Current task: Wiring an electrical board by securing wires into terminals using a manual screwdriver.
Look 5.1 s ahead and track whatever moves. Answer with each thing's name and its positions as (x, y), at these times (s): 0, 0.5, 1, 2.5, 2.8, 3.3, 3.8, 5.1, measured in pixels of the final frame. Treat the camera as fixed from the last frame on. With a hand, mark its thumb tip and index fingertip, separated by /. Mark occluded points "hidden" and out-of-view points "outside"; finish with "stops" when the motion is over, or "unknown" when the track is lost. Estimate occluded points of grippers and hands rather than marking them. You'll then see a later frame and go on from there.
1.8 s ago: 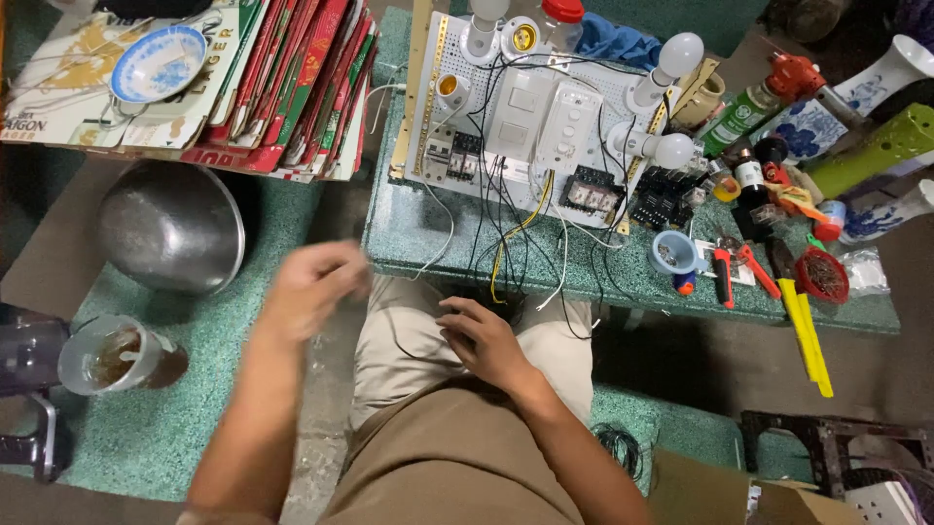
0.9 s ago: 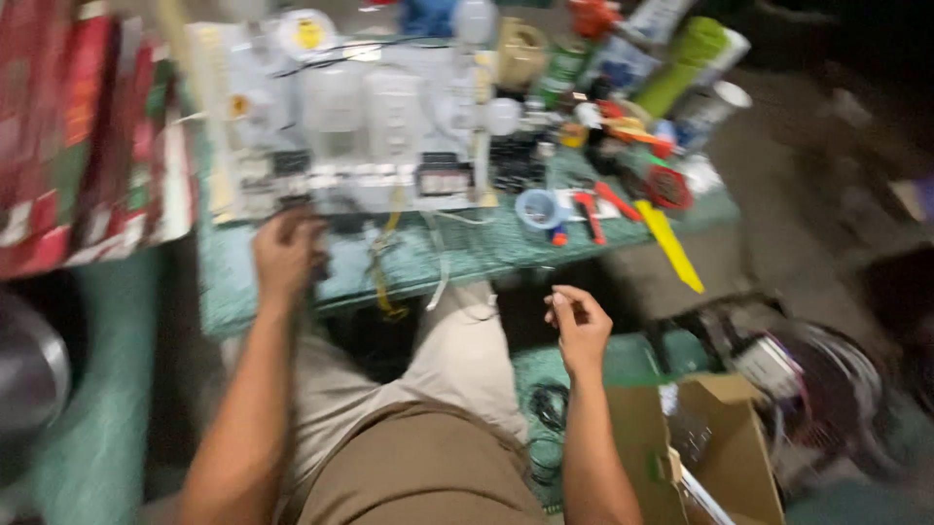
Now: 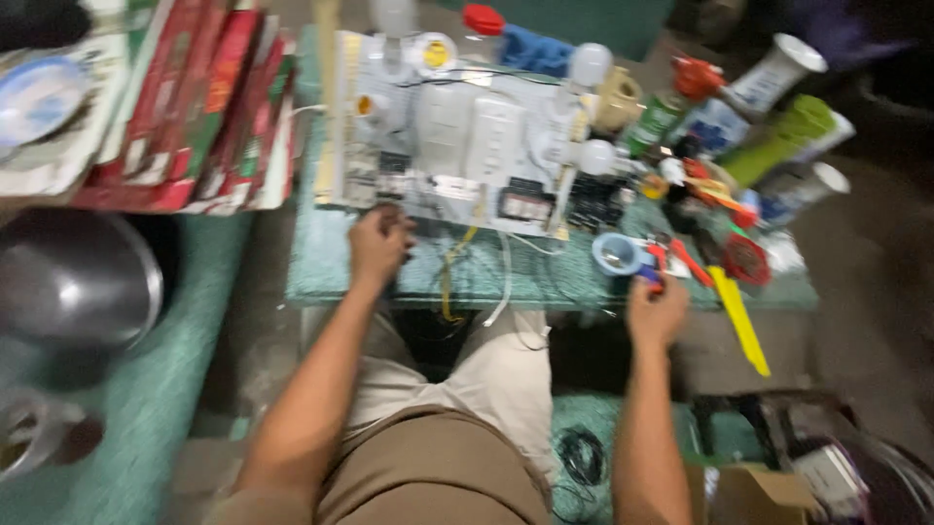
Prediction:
blue and orange screwdriver: (649, 273) (653, 277) (657, 274) hidden hidden hidden hidden (439, 261)
small blue plastic cup: (616, 255) (616, 255) (616, 255) (624, 250) (625, 247) (642, 232) (653, 179) (639, 206)
right hand: (647, 280)/(659, 273) (650, 280)/(667, 273) (645, 277)/(661, 267) (616, 269)/(628, 253) (618, 269)/(624, 264) (629, 261)/(633, 256) (640, 202)/(649, 198) (450, 278)/(445, 278)

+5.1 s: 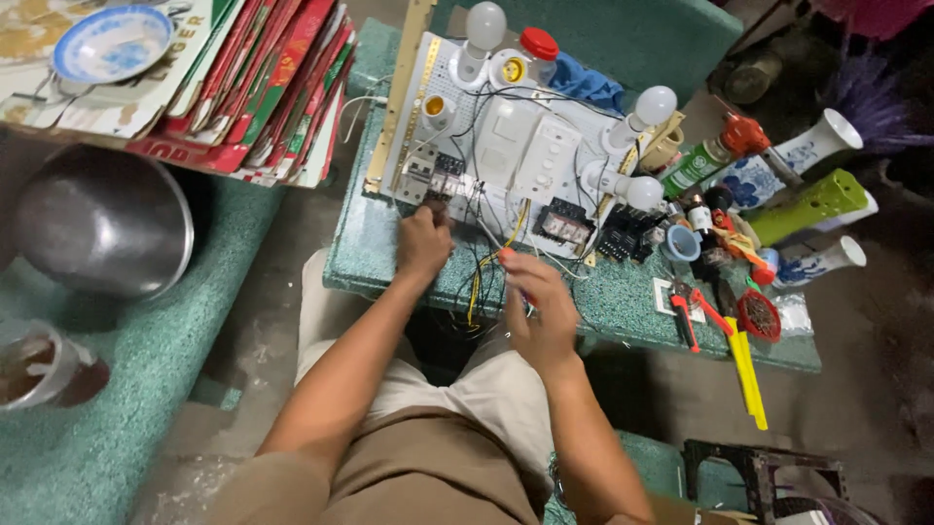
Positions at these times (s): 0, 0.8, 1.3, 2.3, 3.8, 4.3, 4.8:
blue and orange screwdriver: (508, 260) (467, 232) (446, 218) hidden hidden (565, 220) (571, 304)
left hand: (442, 228)/(443, 223) (443, 220)/(441, 228) (456, 236)/(453, 235) (451, 222)/(447, 218) (442, 209)/(435, 216) (447, 201)/(435, 207) (448, 194)/(436, 207)
right hand: (506, 278)/(502, 277) (435, 232)/(435, 229) (434, 228)/(423, 219) (447, 222)/(437, 213) (448, 206)/(433, 191) (556, 219)/(563, 213) (570, 298)/(578, 298)

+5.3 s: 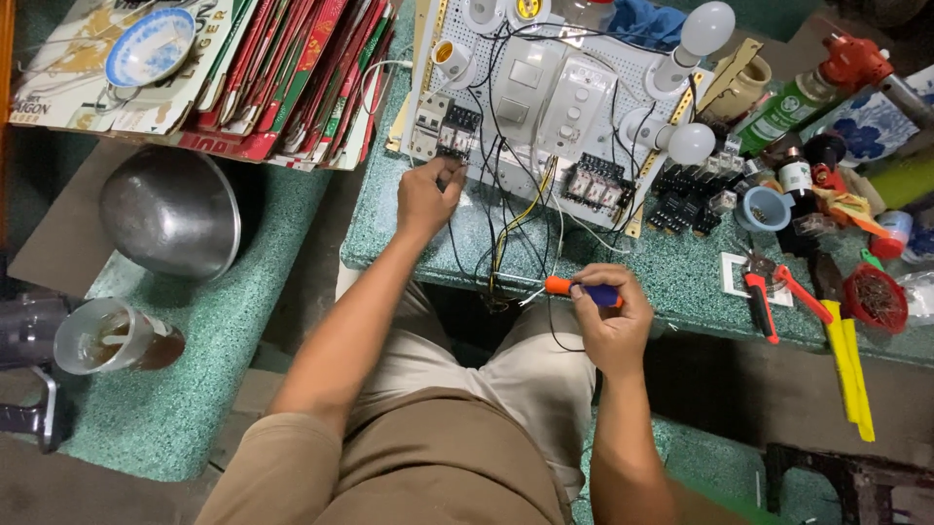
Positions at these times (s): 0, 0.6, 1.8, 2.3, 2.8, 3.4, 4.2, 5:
blue and orange screwdriver: (576, 290) (552, 249) hidden hidden hidden hidden (533, 179) (629, 376)
short black wire: (455, 252) (459, 254) (459, 254) (459, 254) (460, 251) (464, 252) (458, 252) (442, 235)
left hand: (466, 170)/(453, 183) (472, 167)/(459, 184) (465, 183)/(459, 195) (463, 188)/(458, 198) (466, 187)/(460, 195) (466, 189)/(461, 196) (467, 183)/(454, 194) (373, 255)/(373, 257)
right hand: (577, 282)/(586, 285) (533, 254)/(552, 233) (418, 196)/(423, 178) (426, 175)/(423, 171) (439, 171)/(436, 176) (431, 179)/(439, 182) (516, 182)/(542, 165) (645, 374)/(640, 374)

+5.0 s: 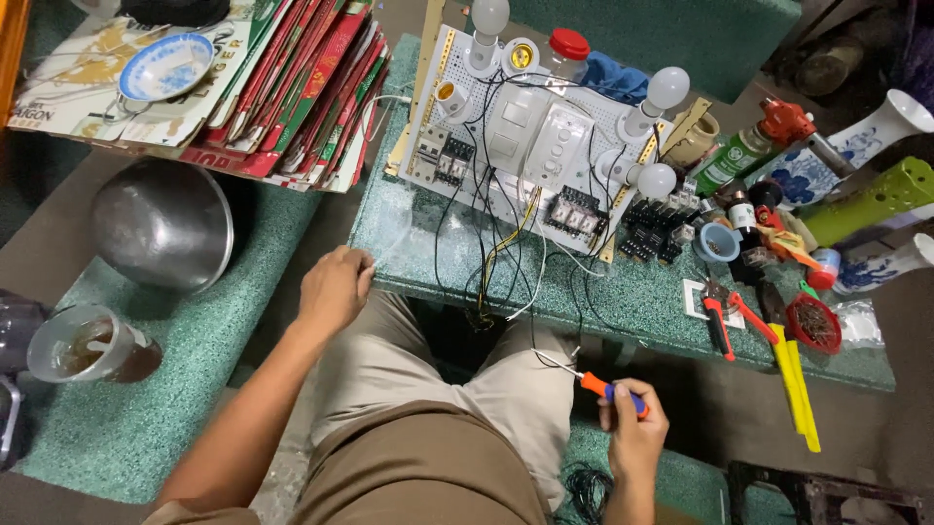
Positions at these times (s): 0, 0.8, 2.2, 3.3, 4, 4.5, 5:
blue and orange screwdriver: (606, 389) (575, 399) (573, 402) (476, 225) (481, 224) (480, 214) (485, 230)
white wire: (401, 233) (456, 283) (456, 327) (428, 253) (398, 241) (383, 247) (409, 231)
left hand: (368, 270)/(367, 272) (443, 185)/(431, 170) (430, 280)/(441, 250) (383, 312)/(401, 285) (326, 304)/(338, 277) (351, 300)/(364, 278) (384, 243)/(394, 253)
right hand: (620, 387)/(615, 388) (590, 395)/(585, 398) (587, 397)/(584, 399) (468, 230)/(458, 199) (472, 228)/(458, 207) (468, 217)/(458, 193) (463, 228)/(461, 199)

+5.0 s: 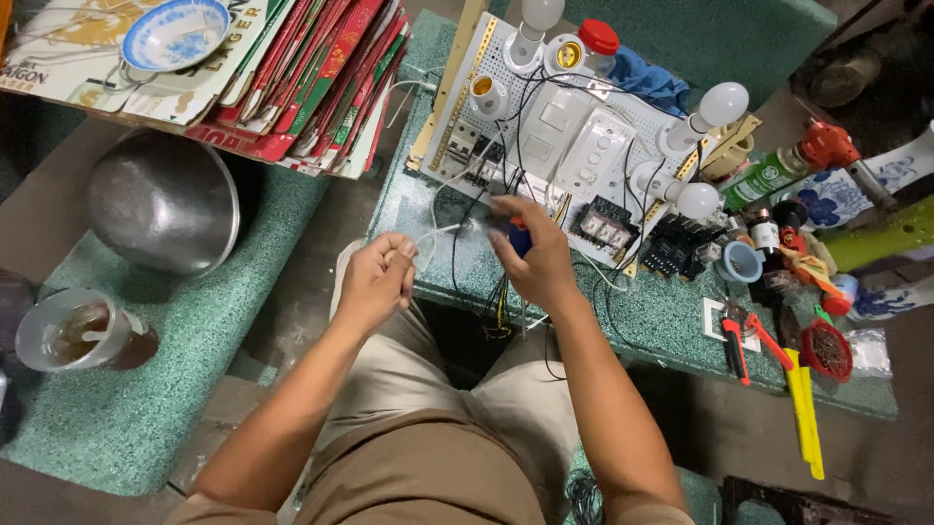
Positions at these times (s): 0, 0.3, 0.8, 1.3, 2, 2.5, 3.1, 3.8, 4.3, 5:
blue and orange screwdriver: (518, 238) (493, 269) (496, 256) (497, 247) (497, 242) (508, 222) hidden hidden hidden (517, 168)
white wire: (435, 232) (439, 304) (401, 272) (424, 238) (442, 254) (468, 261) stops
left hand: (408, 243)/(418, 254) (400, 279)/(415, 298) (310, 289)/(332, 297) (343, 224)/(361, 238) (382, 208)/(387, 208) (423, 183)/(426, 181) (421, 197)/(423, 195) (420, 195)/(423, 193) (420, 194)/(423, 192) (435, 195)/(435, 201)
right hand: (494, 234)/(495, 203) (478, 258)/(453, 230) (467, 248)/(465, 239) (480, 232)/(478, 223) (478, 245)/(482, 220) (498, 231)/(495, 180) (510, 148)/(513, 132) (510, 149)/(514, 147) (514, 145)/(507, 138) (510, 164)/(505, 132)

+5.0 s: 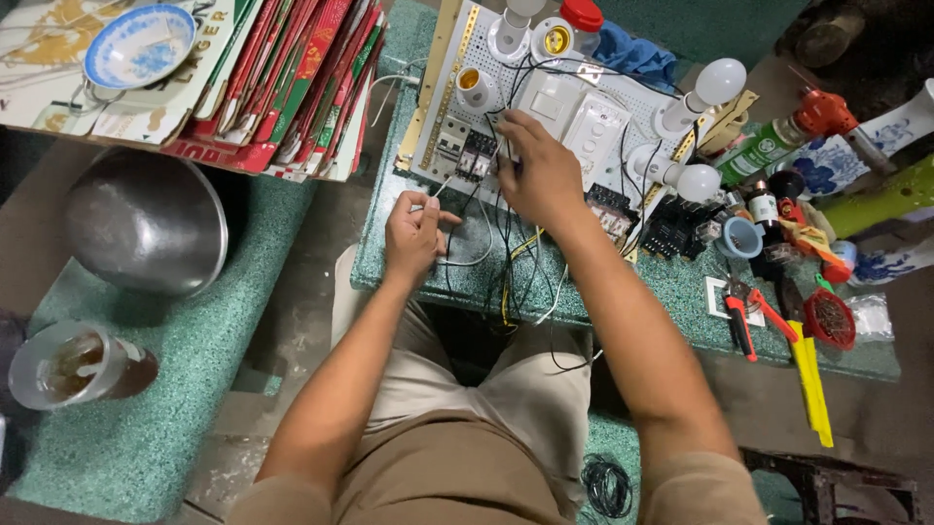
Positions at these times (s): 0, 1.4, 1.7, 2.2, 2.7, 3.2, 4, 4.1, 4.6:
blue and orange screwdriver: (514, 165) (558, 233) hidden hidden hidden hidden hidden hidden hidden
left hand: (431, 198)/(431, 203) (456, 208)/(452, 209) (457, 204)/(455, 205) (454, 207)/(453, 208) (457, 218)/(454, 212) (462, 217)/(454, 206) (465, 213)/(446, 193) (464, 214)/(444, 193) (470, 211)/(443, 185)
right hand: (507, 162)/(499, 129) (555, 217)/(558, 207) (500, 207)/(493, 203) (468, 197)/(460, 192) (440, 194)/(423, 190) (442, 190)/(415, 180) (438, 180)/(415, 170) (435, 181)/(416, 173) (436, 181)/(406, 166)

